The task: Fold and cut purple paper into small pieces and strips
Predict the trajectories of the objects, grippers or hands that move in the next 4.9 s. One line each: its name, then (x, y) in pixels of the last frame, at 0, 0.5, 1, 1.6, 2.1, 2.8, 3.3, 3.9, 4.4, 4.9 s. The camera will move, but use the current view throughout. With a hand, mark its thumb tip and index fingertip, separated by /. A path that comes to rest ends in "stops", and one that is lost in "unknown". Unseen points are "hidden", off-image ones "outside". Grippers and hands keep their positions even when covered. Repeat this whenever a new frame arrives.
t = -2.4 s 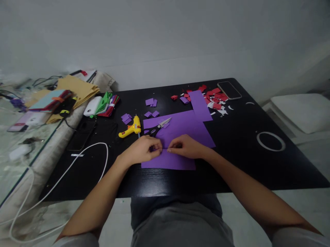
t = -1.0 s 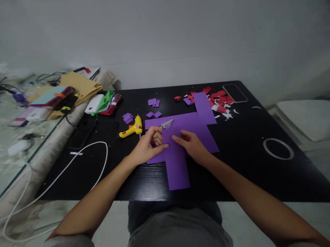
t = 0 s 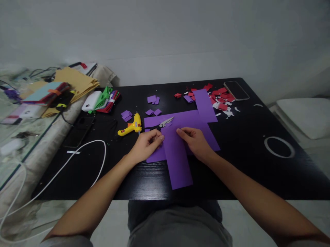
long purple paper strip: (177, 156) (173, 150) (169, 154) (163, 149) (152, 136) (168, 146) (162, 147) (159, 150) (160, 152) (161, 150)
left hand: (165, 137)/(161, 142) (161, 132)/(157, 137) (164, 136)/(159, 127) (156, 129)/(148, 123) (139, 119)/(134, 115) (160, 130)/(158, 130) (162, 132)/(161, 135) (167, 139)/(167, 138) (167, 139)/(168, 141) (165, 136)/(170, 136)
right hand: (175, 130)/(175, 136) (172, 133)/(173, 138) (167, 141)/(175, 150) (172, 146)/(175, 152) (178, 135)/(178, 140) (175, 131)/(177, 132) (169, 138)/(172, 137) (168, 138)/(169, 135) (168, 138)/(169, 136) (170, 137)/(171, 137)

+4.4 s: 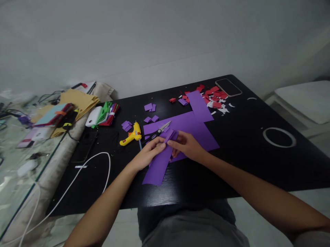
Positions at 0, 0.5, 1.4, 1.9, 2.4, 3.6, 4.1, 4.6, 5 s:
long purple paper strip: (160, 157) (162, 154) (162, 155) (165, 159) (165, 151) (162, 149) (163, 150) (165, 147) (165, 164)
left hand: (166, 144)/(167, 146) (163, 141)/(169, 140) (163, 138)/(169, 143) (161, 136)/(174, 142) (160, 137)/(175, 145) (170, 145)/(171, 149) (167, 142)/(172, 149) (173, 151)/(170, 149) (158, 140)/(158, 130)
right hand: (166, 143)/(168, 141) (168, 141)/(169, 141) (169, 138)/(170, 137) (168, 151)/(170, 134) unknown

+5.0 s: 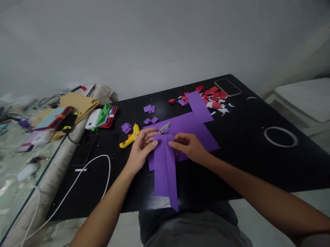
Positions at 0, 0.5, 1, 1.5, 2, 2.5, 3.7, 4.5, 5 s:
long purple paper strip: (165, 167) (166, 178) (167, 180) (167, 180) (165, 180) (164, 180) (154, 178) stops
left hand: (158, 142)/(157, 131) (165, 147)/(165, 144) (166, 147)/(165, 144) (167, 147)/(165, 145) (167, 148)/(165, 145) (167, 148)/(165, 146) (165, 148)/(163, 148) (167, 151)/(165, 150) (167, 151)/(165, 151)
right hand: (167, 144)/(173, 147) (165, 152)/(168, 149) (166, 150)/(168, 146) (166, 150)/(168, 147) (167, 150)/(168, 147) (167, 151)/(168, 146) (167, 154)/(167, 147) stops

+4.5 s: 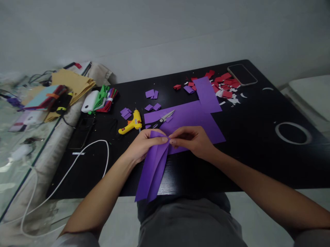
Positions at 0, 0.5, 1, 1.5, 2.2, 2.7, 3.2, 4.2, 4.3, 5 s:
long purple paper strip: (154, 165) (153, 166) (153, 165) (155, 165) (156, 158) (166, 132) (157, 123) (182, 158) (182, 159) (180, 157)
left hand: (169, 139)/(167, 139) (170, 140)/(167, 140) (169, 138)/(167, 137) (169, 134)/(166, 138) (170, 135)/(168, 136) (167, 142)/(166, 141) (138, 114)/(131, 111) (169, 134)/(162, 128) (170, 135)/(161, 133) (169, 132)/(165, 136)
right hand: (170, 143)/(170, 138) (169, 143)/(170, 138) (171, 138)/(171, 135) (169, 138)/(173, 141) (172, 132)/(176, 135) (188, 113)/(188, 118) (181, 146)/(185, 146) (171, 132)/(171, 133) (172, 130)/(171, 132) (168, 139)/(171, 138)

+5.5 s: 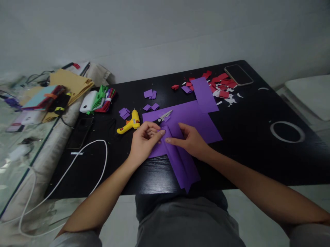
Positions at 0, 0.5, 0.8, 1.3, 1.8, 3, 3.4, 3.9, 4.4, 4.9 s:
long purple paper strip: (179, 155) (184, 158) (186, 161) (186, 162) (187, 165) (188, 164) (189, 164) (189, 164) (187, 161) (187, 162)
left hand: (168, 132)/(159, 130) (167, 134)/(166, 129) (170, 138)/(170, 132) (171, 144)/(170, 133) (169, 142)/(170, 134) (169, 145)/(170, 138) (169, 145)/(170, 138) (168, 140)/(165, 144) (164, 137)/(162, 143) (165, 138)/(162, 143)

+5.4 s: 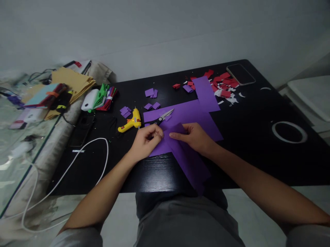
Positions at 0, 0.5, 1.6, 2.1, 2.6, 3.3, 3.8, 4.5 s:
long purple paper strip: (187, 156) (186, 156) (178, 146) (175, 142) (169, 137) (167, 127) (167, 124) (168, 122)
left hand: (163, 134)/(161, 139) (164, 134)/(161, 137) (165, 129)/(161, 135) (169, 133)/(162, 142) (166, 130)/(159, 139) (171, 134)/(164, 141) stops
right hand: (168, 136)/(170, 135) (167, 141)/(168, 139) (166, 143)/(167, 142) (167, 139)/(171, 142) (167, 140)/(168, 141) (168, 134)/(171, 138) (169, 132)/(173, 136) (169, 130)/(178, 137)

